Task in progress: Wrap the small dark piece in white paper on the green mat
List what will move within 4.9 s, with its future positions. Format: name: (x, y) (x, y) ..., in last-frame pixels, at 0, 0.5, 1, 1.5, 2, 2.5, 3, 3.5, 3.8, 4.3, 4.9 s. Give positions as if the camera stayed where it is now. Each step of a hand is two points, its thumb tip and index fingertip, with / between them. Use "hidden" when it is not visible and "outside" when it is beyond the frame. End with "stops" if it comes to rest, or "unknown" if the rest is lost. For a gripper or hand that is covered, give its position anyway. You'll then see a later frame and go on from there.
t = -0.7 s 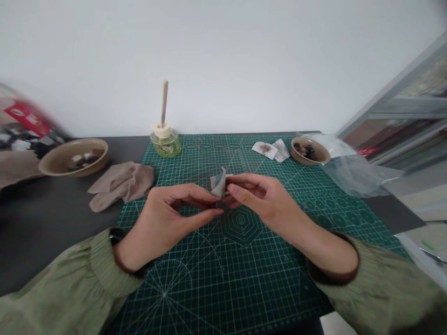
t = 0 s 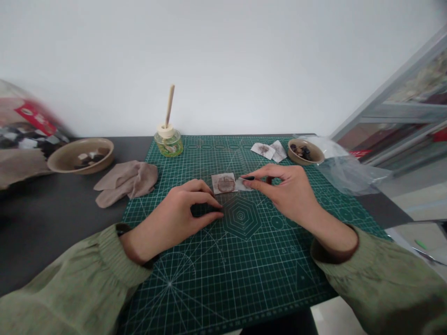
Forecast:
smudged white paper with dark backing: (244, 184) (222, 193) (218, 186) (220, 186) (221, 182) (218, 186) (221, 188) (221, 192) (218, 197) (188, 203) (188, 204)
left hand: (222, 213)/(224, 211) (224, 193)/(219, 183) (219, 193)/(215, 188) (216, 189)/(213, 186) (216, 188)/(216, 183) (219, 181)/(217, 188) (219, 189)/(217, 188) (218, 189)/(220, 193) (207, 191)/(216, 200) (185, 192)/(180, 193) (182, 211)/(176, 204)
right hand: (243, 180)/(241, 180) (233, 186)/(215, 194) (218, 193)/(223, 189) (217, 200)/(226, 176) (233, 178)/(232, 177) (227, 190)/(222, 194) (225, 187)/(223, 186) (218, 193)/(224, 198) (220, 198)/(227, 207) (227, 182)/(227, 171) (222, 169)/(219, 172)

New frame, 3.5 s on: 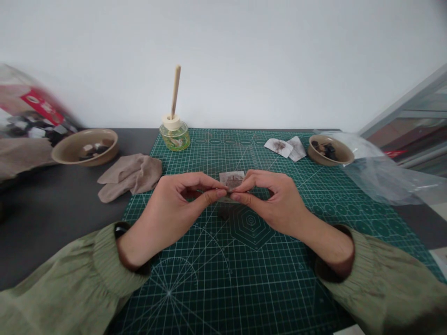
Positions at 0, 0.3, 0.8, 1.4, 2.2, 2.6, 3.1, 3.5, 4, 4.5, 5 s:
small dark round piece: (223, 213) (223, 213) (223, 213) (223, 213) (240, 178) (231, 183) (233, 187) (232, 186) (235, 188) (235, 189) (241, 173)
smudged white paper with dark backing: (229, 194) (227, 200) (191, 207) (190, 207) (226, 192) (226, 193) (226, 193) (226, 193) (226, 193) (226, 193) (219, 190)
paper square with round brown stain: (233, 179) (233, 179) (232, 181) (235, 172) (247, 153) stops
left hand: (226, 190)/(228, 194) (213, 192)/(223, 203) (187, 194)/(182, 194) (183, 216)/(177, 205) (230, 191)/(219, 176) (229, 183)/(228, 183) (234, 196)/(232, 187) (232, 193)/(234, 185) (233, 197)/(233, 186) (233, 196)/(232, 188) (222, 196)/(223, 185)
right hand: (226, 194)/(233, 200) (228, 201)/(237, 212) (236, 181)/(237, 168) (231, 166)/(227, 169) (240, 185)/(239, 178) (230, 188)/(231, 183) (229, 195)/(233, 185) (232, 197)/(232, 183) (233, 197)/(230, 186) (233, 197)/(231, 188) (237, 181)/(243, 173)

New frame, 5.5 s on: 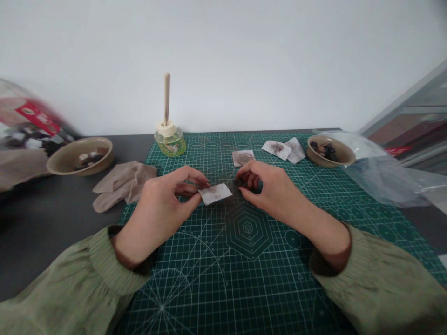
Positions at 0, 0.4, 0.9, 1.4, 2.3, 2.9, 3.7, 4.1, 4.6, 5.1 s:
small dark round piece: (237, 182) (238, 183) (239, 181) (242, 176) (229, 190) (222, 196) (226, 201) (226, 203) (231, 199) (232, 197)
smudged white paper with dark backing: (215, 194) (215, 211) (211, 212) (205, 217) (219, 208) (219, 208) (219, 208) (219, 208) (225, 201) (227, 199)
left hand: (204, 191)/(207, 187) (202, 203)/(221, 210) (214, 227)/(223, 210) (212, 251)/(222, 220) (232, 201)/(222, 185) (224, 202)/(221, 193) (222, 203)/(221, 199) (222, 205)/(218, 198) (216, 216)/(226, 200) (212, 221)/(228, 205)
right hand: (244, 187)/(237, 181) (242, 186)/(233, 183) (239, 187)/(235, 179) (237, 178)/(229, 176) (227, 202)/(238, 188) (224, 201)/(224, 197) (228, 208)/(227, 179) (227, 206)/(228, 181) (227, 201)/(226, 197) (232, 198)/(232, 195)

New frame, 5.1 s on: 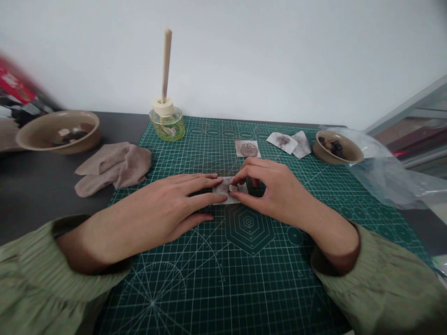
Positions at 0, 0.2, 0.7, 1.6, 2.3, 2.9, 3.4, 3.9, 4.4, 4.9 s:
left hand: (211, 213)/(229, 197) (211, 215)/(228, 197) (213, 213)/(225, 204) (206, 209)/(219, 208) (202, 209)/(220, 207) (200, 208)/(219, 206) (200, 210)/(217, 206) (198, 212)/(217, 207) stops

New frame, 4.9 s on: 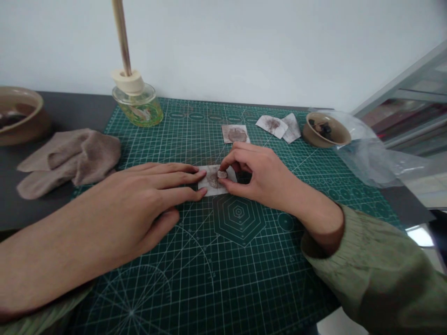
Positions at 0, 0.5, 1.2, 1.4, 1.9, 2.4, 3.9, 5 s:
small dark round piece: (221, 175) (219, 178) (211, 184) (211, 184) (211, 184) (211, 183) (219, 177) (217, 183)
paper square with round brown stain: (236, 134) (236, 134) (234, 133) (234, 134) (281, 127) stops
right hand: (218, 178)/(219, 175) (217, 182)/(218, 178) (235, 143)/(231, 122) (234, 142)/(231, 126) (268, 128)/(268, 130) (210, 185)/(212, 179) (218, 181)/(219, 177) (214, 186)/(216, 182)

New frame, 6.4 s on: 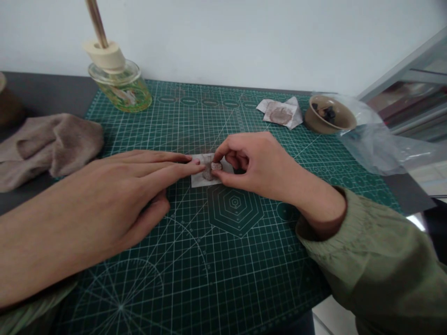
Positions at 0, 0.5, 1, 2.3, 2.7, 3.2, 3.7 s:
small dark round piece: (216, 167) (211, 170) (211, 177) (208, 165) (207, 166) (220, 171) (208, 164)
left hand: (166, 194)/(206, 170) (196, 189)/(205, 179) (192, 189)/(205, 179) (189, 186)/(198, 179) (191, 188)/(200, 180) (192, 189)/(199, 181) (193, 180)/(194, 158)
right hand: (214, 172)/(215, 168) (210, 174)/(210, 170) (211, 177)/(210, 174) (212, 172)/(211, 168) (210, 172)/(210, 169) (210, 173)/(212, 169) (204, 185)/(208, 157)

